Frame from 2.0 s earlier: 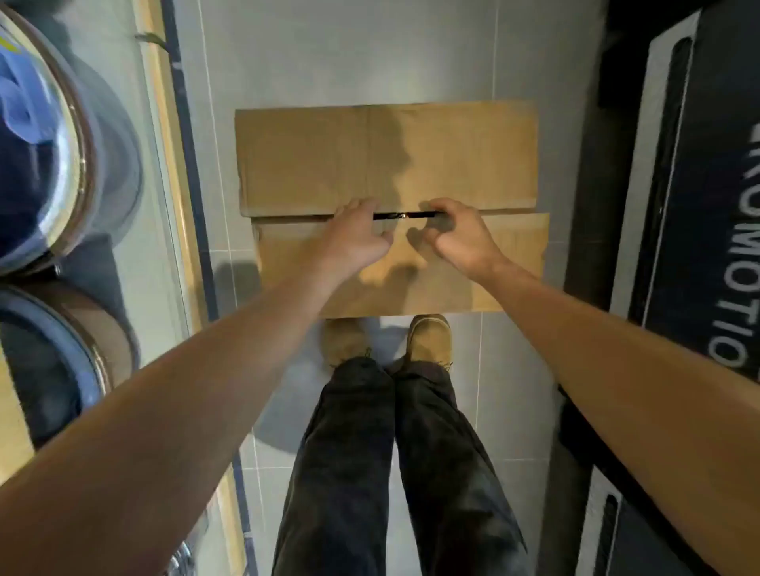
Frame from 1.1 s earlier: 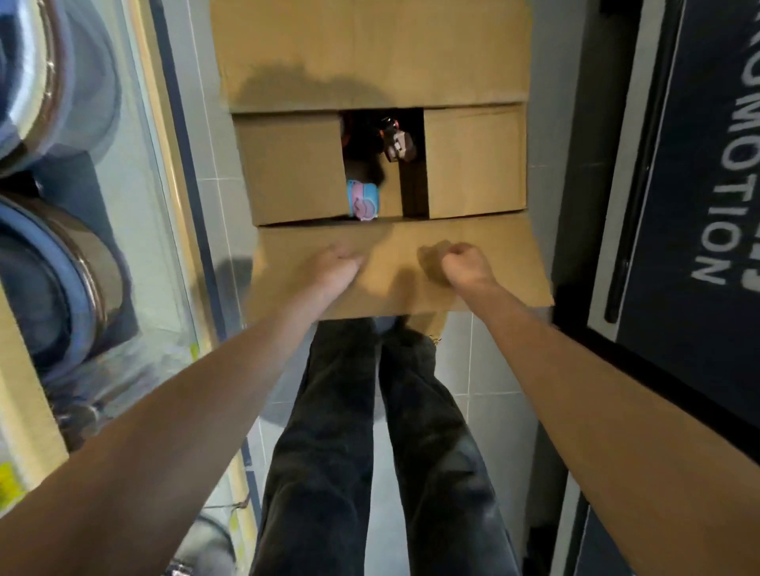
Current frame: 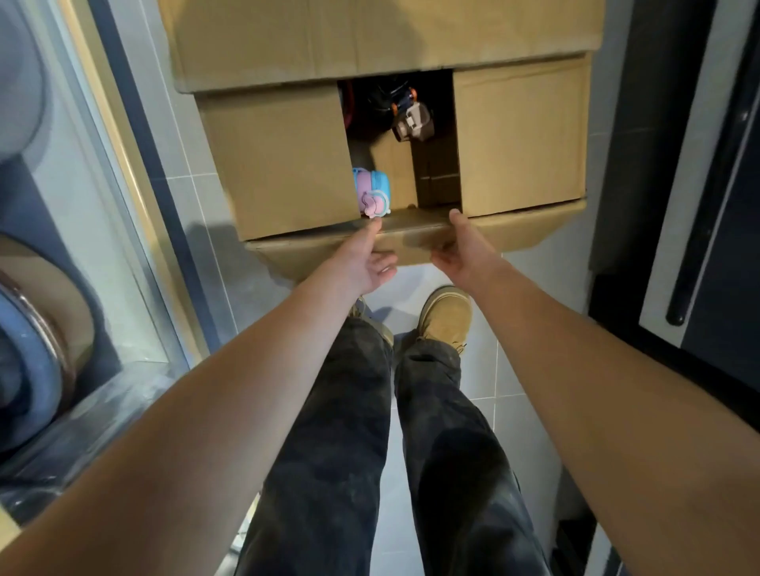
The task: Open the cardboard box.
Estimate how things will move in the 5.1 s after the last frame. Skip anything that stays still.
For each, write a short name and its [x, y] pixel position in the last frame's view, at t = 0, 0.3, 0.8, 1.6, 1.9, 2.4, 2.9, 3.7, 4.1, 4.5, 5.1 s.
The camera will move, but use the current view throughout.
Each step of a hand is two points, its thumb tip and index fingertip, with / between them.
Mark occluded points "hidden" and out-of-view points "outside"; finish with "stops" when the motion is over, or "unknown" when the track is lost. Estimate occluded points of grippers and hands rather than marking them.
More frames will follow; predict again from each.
cardboard box: [398, 152] [398, 142] [404, 132] [400, 68] [396, 86] [397, 71] [403, 55] [381, 76] [377, 98] [398, 60] [365, 73]
left hand: [389, 221]/[383, 234] [397, 198]/[395, 219] [347, 33]/[351, 67] outside outside outside [406, 116]/[408, 62] [482, 160]/[480, 103] [433, 177]/[399, 150] [377, 143]/[329, 78] [238, 171]/[144, 140]
right hand: [442, 213]/[443, 228] [443, 209]/[435, 216] [472, 16]/[449, 44] outside outside outside [421, 92]/[472, 30] [571, 131]/[618, 70] [571, 123]/[618, 90] [427, 110]/[486, 44] [283, 127]/[303, 64]

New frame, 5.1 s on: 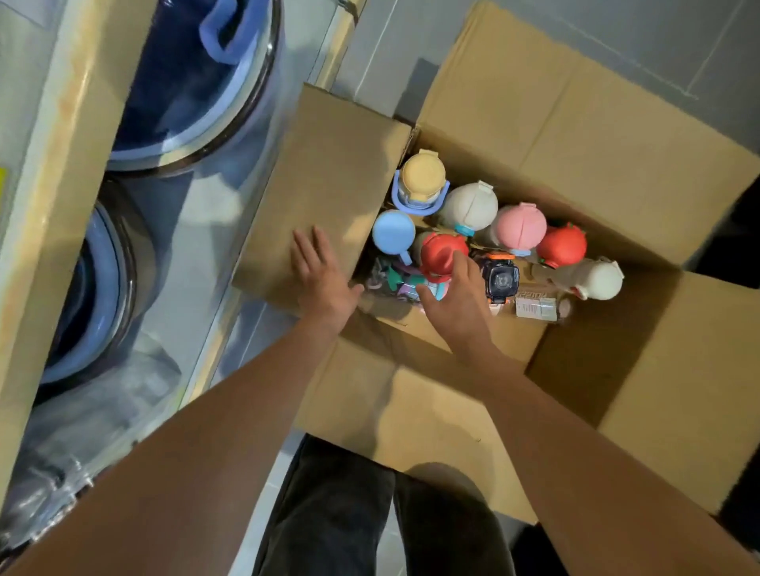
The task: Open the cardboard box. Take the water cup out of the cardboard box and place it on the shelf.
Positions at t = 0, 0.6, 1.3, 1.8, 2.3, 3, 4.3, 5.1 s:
cardboard box: [487, 279] [501, 280] [448, 268] stops
clear bottle with pale pink lid: [532, 308] [532, 308] [532, 308] [531, 305] [562, 344] outside hidden hidden
left hand: [361, 284]/[312, 229] [362, 284]/[327, 250] [519, 343]/[498, 317] [494, 322]/[484, 298] [550, 360]/[502, 321] outside unknown
right hand: [417, 285]/[453, 253] [457, 292]/[491, 262] [540, 334]/[553, 331] [525, 295]/[517, 301] [564, 333]/[541, 334] outside unknown

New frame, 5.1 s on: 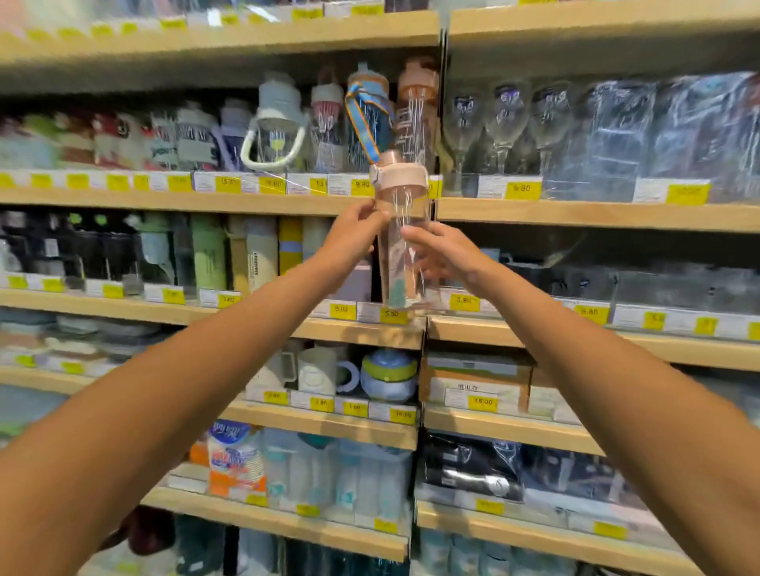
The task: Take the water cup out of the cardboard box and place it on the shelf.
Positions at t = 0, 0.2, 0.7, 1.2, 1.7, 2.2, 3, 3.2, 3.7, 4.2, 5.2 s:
clear bottle with pale pink lid: [405, 235] [370, 199] [225, 137] [155, 83] [201, 117] [205, 127] [210, 125] [210, 125] hidden hidden hidden
left hand: [393, 214]/[393, 207] [360, 194]/[364, 196] [236, 160]/[222, 143] [188, 130]/[176, 114] [213, 154]/[205, 130] [223, 158]/[215, 141] [210, 138]/[212, 129] [265, 171]/[269, 165] [531, 483]/[529, 467] outside outside
right hand: [400, 231]/[402, 240] [365, 182]/[366, 203] [224, 133]/[242, 150] [172, 104]/[181, 100] [212, 145]/[227, 137] [214, 141]/[215, 154] [262, 152]/[253, 156] [305, 182]/[295, 190] [564, 507]/[551, 510] outside outside

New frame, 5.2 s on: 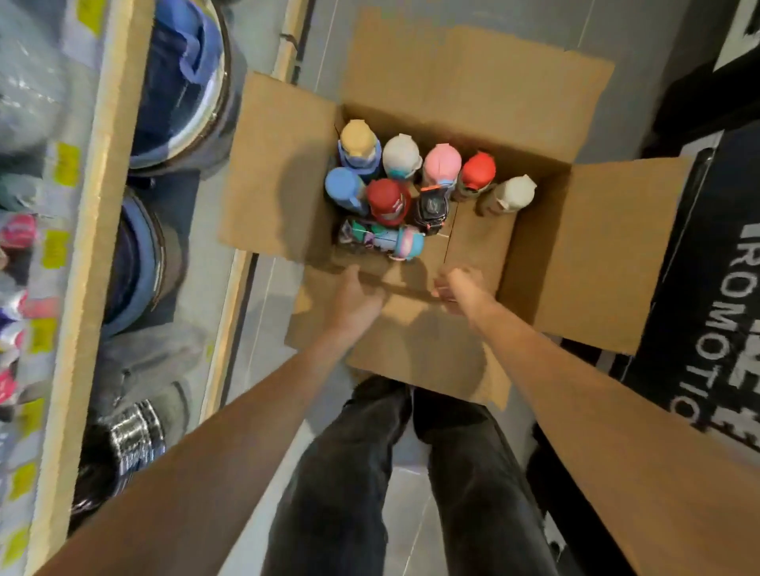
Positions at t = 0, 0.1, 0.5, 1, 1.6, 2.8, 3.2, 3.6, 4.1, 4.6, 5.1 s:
patterned bottle with blue and pink lid: [380, 239] [380, 239] [382, 236] [383, 240] [401, 245] [392, 374] outside hidden hidden hidden hidden
left hand: [383, 285]/[367, 265] [378, 267]/[356, 246] [371, 235]/[337, 225] [373, 248]/[353, 242] [383, 237]/[357, 243] [336, 415]/[359, 438] outside unknown
right hand: [443, 276]/[439, 274] [434, 268]/[432, 267] [407, 249]/[419, 241] [392, 252]/[397, 248] [402, 248]/[410, 249] [405, 335]/[381, 350] outside unknown

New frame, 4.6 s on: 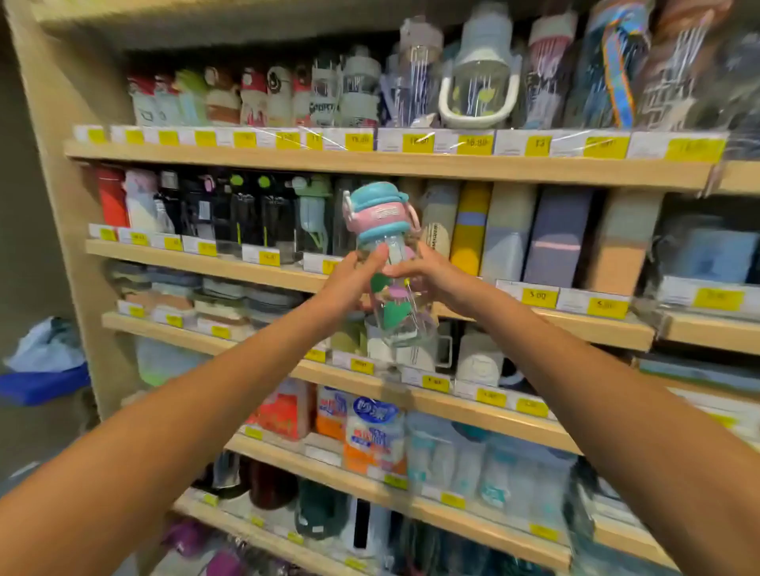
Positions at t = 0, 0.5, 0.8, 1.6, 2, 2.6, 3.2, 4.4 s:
patterned bottle with blue and pink lid: [392, 264] [296, 139] [296, 64] [340, 65] [363, 75] [367, 80] [337, 76] hidden
left hand: [386, 247]/[389, 256] [287, 114]/[305, 131] [287, 41]/[309, 59] [345, 70]/[340, 60] [366, 64]/[353, 74] [364, 66]/[361, 87] [391, 149]/[390, 136] outside
right hand: [379, 277]/[379, 251] [279, 147]/[294, 127] [276, 73]/[322, 58] [341, 87]/[360, 69] [404, 91]/[435, 66] [404, 100]/[429, 70] [427, 159]/[433, 146] outside

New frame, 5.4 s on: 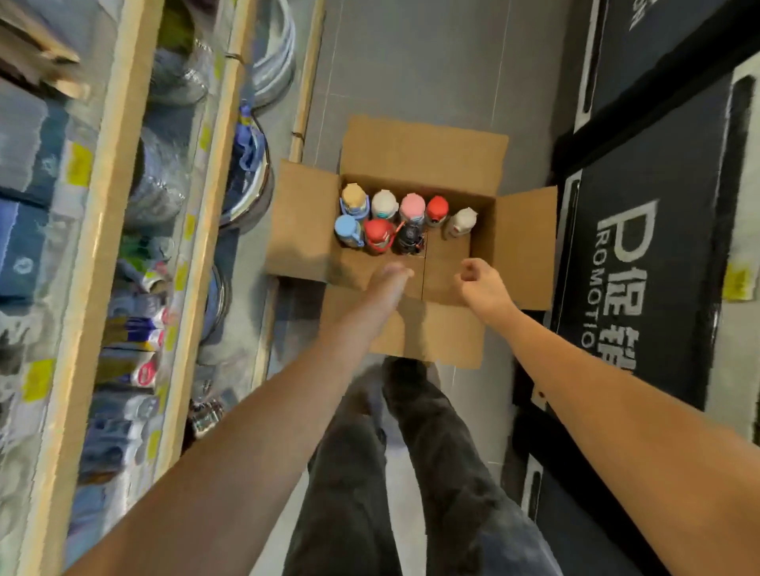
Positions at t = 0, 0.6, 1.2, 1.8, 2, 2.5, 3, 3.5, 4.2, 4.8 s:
black bottle with orange clips: [408, 238] [408, 238] [414, 240] [408, 247] [383, 267] [271, 474] outside hidden hidden hidden
left hand: [412, 273]/[409, 267] [403, 252]/[405, 250] [405, 256]/[401, 245] [415, 271]/[387, 258] [389, 282]/[374, 273] [272, 491]/[277, 474] outside unknown
right hand: [457, 279]/[459, 264] [428, 245]/[422, 246] [426, 234]/[413, 236] [418, 233]/[407, 242] [393, 242]/[377, 253] [264, 469]/[262, 469] outside unknown

